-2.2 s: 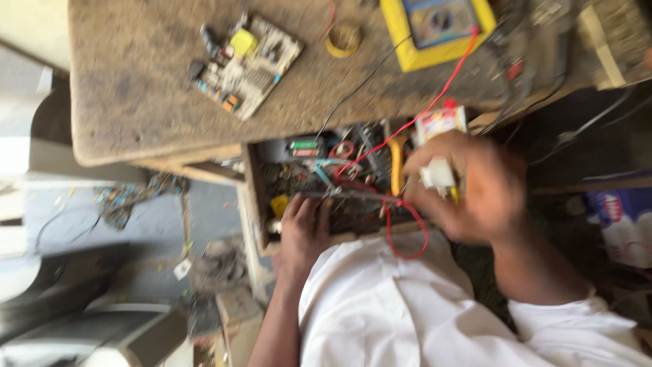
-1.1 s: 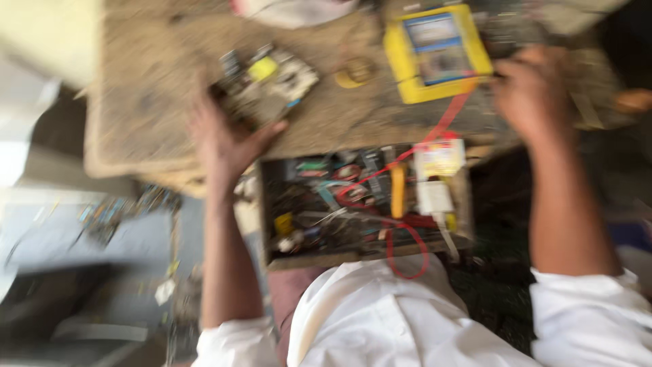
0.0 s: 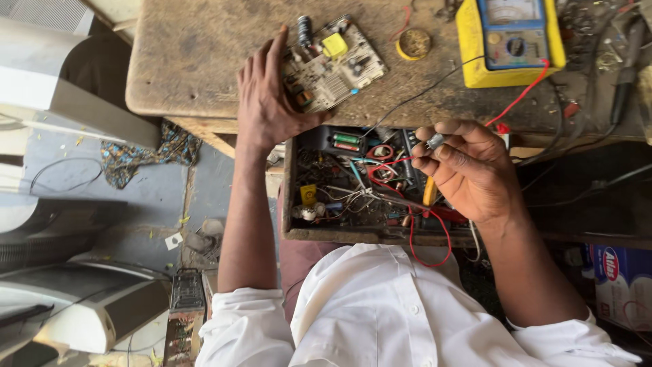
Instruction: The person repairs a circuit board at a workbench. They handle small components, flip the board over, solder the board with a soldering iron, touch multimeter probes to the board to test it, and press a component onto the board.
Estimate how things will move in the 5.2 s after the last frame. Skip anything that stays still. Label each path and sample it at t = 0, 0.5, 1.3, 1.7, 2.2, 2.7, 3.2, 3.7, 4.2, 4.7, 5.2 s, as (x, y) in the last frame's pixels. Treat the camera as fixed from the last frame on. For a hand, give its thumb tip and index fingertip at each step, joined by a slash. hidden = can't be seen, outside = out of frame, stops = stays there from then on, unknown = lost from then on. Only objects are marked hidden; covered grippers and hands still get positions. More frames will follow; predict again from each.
circuit board: (331, 67) (316, 68) (351, 38) (350, 40) (348, 44) (347, 65) (328, 73) (300, 48) (297, 6) outside outside
small light blue capacitor: hidden hidden hidden (550, 50) (537, 105) (526, 132) (484, 147) (452, 93) (421, 40) outside outside
small grey capacitor: (435, 142) (461, 114) hidden hidden hidden hidden hidden hidden hidden hidden hidden
left hand: (326, 116)/(280, 27) (309, 118)/(270, 42) (322, 105)/(287, 25) (322, 104)/(290, 27) (321, 101)/(294, 32) (323, 112)/(301, 51) (327, 114)/(291, 52) (308, 105)/(275, 37) (302, 73)/outside (299, 47)/outside (296, 37)/outside
right hand: (445, 152)/(445, 128) (461, 126)/(466, 113) (530, 73)/(541, 61) (550, 62)/(567, 29) (535, 113)/(549, 93) (522, 141)/(537, 119) (491, 148)/(483, 139) (398, 33)/(393, 39) (351, 8)/(352, 1) outside outside

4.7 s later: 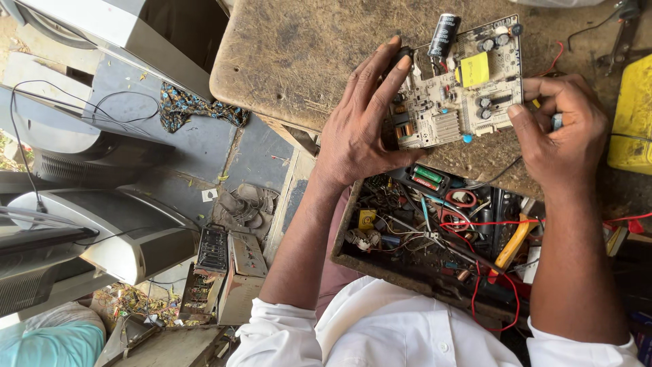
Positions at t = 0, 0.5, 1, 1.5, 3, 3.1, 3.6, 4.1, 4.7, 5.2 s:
circuit board: (457, 85) (460, 80) (458, 87) (465, 95) (486, 179) (486, 180) (477, 148) (462, 128) (463, 130) (468, 130)
small light blue capacitor: (557, 121) (564, 119) (568, 122) (580, 131) hidden hidden hidden hidden hidden hidden
left hand: (420, 154)/(406, 57) (423, 149)/(408, 56) (421, 159)/(404, 56) (430, 170)/(416, 61) (459, 189)/(426, 106) (456, 156)/(441, 88) (445, 81)/(478, 53) (430, 89)/(454, 64) (441, 107)/(449, 71) (451, 105)/(464, 76)
right hand: (515, 106)/(522, 96) (524, 108)/(532, 88) (531, 110)/(534, 89) (541, 115)/(543, 99) (606, 159)/(634, 131) (595, 154)/(621, 130) (489, 187)/(518, 129) (470, 174)/(488, 125) (469, 175)/(488, 129) (470, 177)/(493, 132)

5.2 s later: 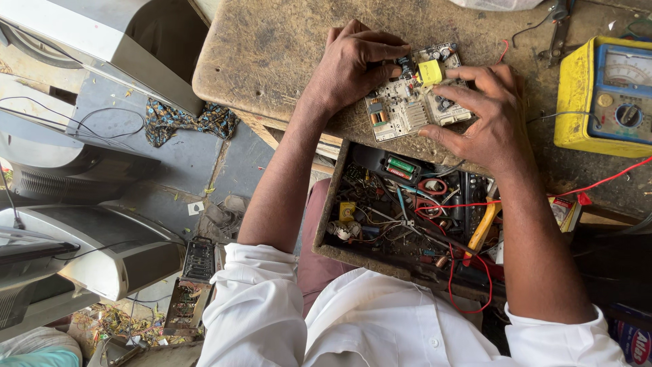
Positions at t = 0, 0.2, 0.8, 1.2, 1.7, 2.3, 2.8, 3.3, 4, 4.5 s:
circuit board: (416, 92) (416, 94) (415, 95) (412, 93) (411, 104) (419, 174) (430, 228) (464, 192) (479, 58) outside
left hand: (403, 75)/(410, 49) (401, 77)/(409, 52) (391, 74)/(401, 54) (391, 61)/(395, 39) (399, 52)/(395, 18) (399, 140)/(382, 84) (410, 262)/(419, 221) (440, 240)/(442, 193) (433, 47)/(435, 38) outside
right hand: (423, 135)/(436, 94) (422, 137)/(436, 95) (420, 135)/(445, 78) (419, 135)/(441, 75) (417, 147)/(440, 97) (435, 165)/(444, 132) (446, 208)/(453, 175) (483, 183)/(489, 146) (512, 47)/(538, 19) outside

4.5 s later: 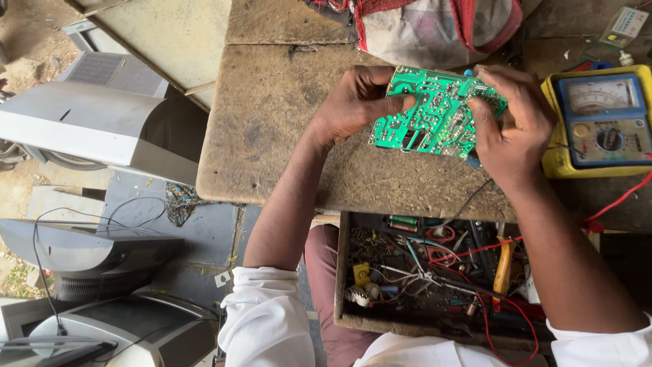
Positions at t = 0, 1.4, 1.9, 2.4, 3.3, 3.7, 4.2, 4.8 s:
circuit board: (436, 112) (420, 118) (409, 109) (404, 113) stops
soldering iron: hidden hidden hidden (621, 153) (494, 127) (497, 136) (486, 143) (485, 140)
left hand: (411, 102)/(421, 90) (389, 118)/(397, 101) (387, 108)/(399, 91) (383, 112)/(395, 93) (379, 108)/(390, 89) (381, 108)/(390, 93) (382, 109)/(389, 96) (384, 111)/(388, 102)
right hand: (473, 95)/(482, 76) outside unknown

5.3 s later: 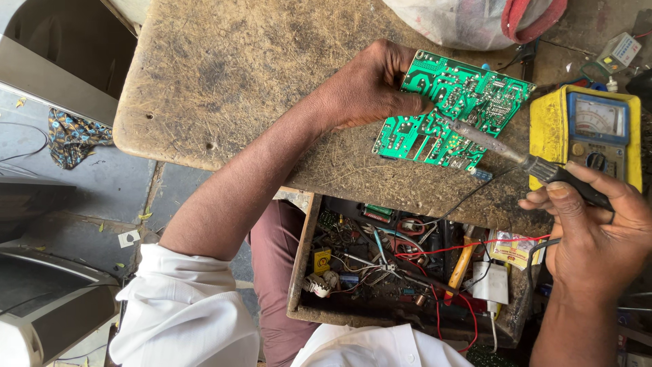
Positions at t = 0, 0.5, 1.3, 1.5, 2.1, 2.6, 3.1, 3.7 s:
soldering iron: (532, 164) (541, 150) (534, 160) (548, 146) (540, 155) (538, 154) (535, 156) (536, 162)
left hand: (429, 109)/(429, 99) (429, 110)/(426, 101) (428, 110)/(429, 103) (431, 112)/(435, 102) (431, 111)/(434, 96) (430, 107)/(430, 96) (430, 107)/(437, 90) (434, 111)/(443, 93)
right hand: (557, 184)/(569, 173) (577, 170)/(591, 161) (574, 194)/(592, 176) (598, 167)/(608, 146) (574, 184)/(587, 172) (570, 184)/(582, 170) (568, 184)/(580, 173) (565, 189)/(578, 174)

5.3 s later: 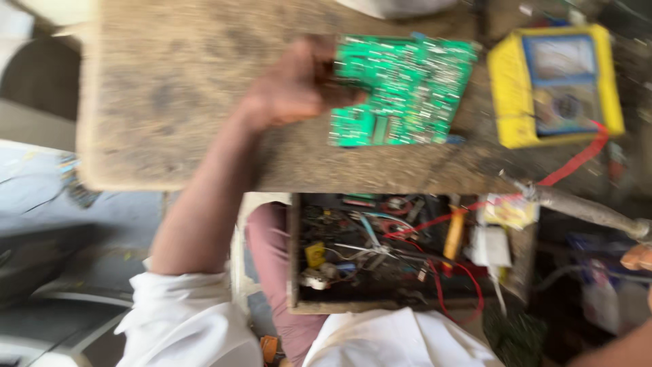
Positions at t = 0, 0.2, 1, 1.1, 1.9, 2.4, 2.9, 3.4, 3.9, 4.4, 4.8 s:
soldering iron: hidden (566, 184) (480, 143) (480, 143) (472, 143) (489, 128) (483, 127) (481, 127) (489, 119) (488, 123) (484, 124)

